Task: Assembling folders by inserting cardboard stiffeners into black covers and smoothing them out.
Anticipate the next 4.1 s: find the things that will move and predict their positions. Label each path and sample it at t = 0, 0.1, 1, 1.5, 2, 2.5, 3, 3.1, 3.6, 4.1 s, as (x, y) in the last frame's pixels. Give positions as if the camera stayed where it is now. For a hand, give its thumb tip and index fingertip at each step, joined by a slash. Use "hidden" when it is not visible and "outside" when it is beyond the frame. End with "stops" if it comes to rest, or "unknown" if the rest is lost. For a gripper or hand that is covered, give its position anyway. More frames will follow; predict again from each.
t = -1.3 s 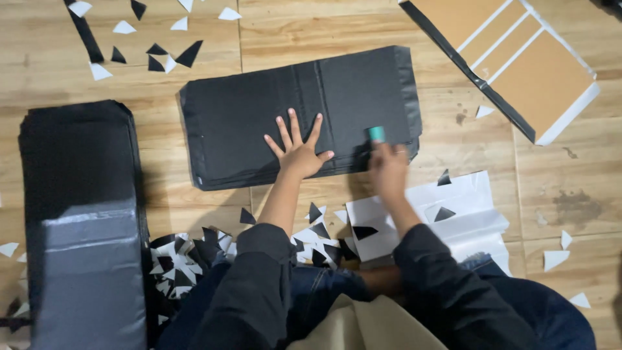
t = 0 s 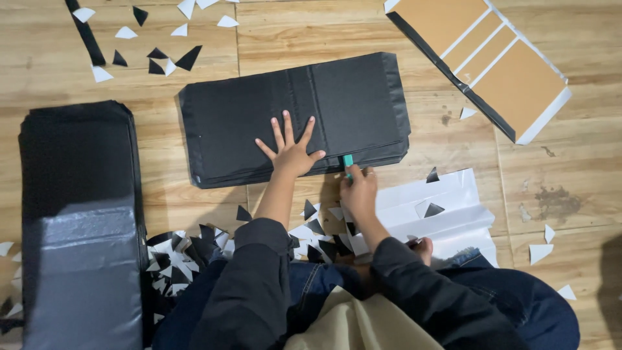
green smoothing block: (348, 163) (363, 160) (437, 160) stops
black folder cover lined with brown cardboard: (480, 52) (480, 52) (481, 38) (483, 54) (499, 85) (501, 74) (392, 97) (382, 116) (270, 201) (266, 143)
left hand: (321, 151)/(311, 120) (320, 152)/(310, 120) (323, 151)/(308, 118) (319, 152)/(308, 119) (320, 153)/(309, 119) (320, 152)/(308, 117) (327, 157)/(374, 162) (298, 169)/(342, 162) (217, 213)/(249, 193) (174, 138)/(228, 139)
right hand: (347, 180)/(348, 172) (361, 179)/(362, 169) (495, 125)/(492, 100) (495, 143)/(495, 127) (504, 170)/(506, 130) (518, 143)/(525, 120) (459, 126)/(458, 97) (440, 144)/(437, 121) (367, 198)/(344, 190) (382, 117)/(368, 116)

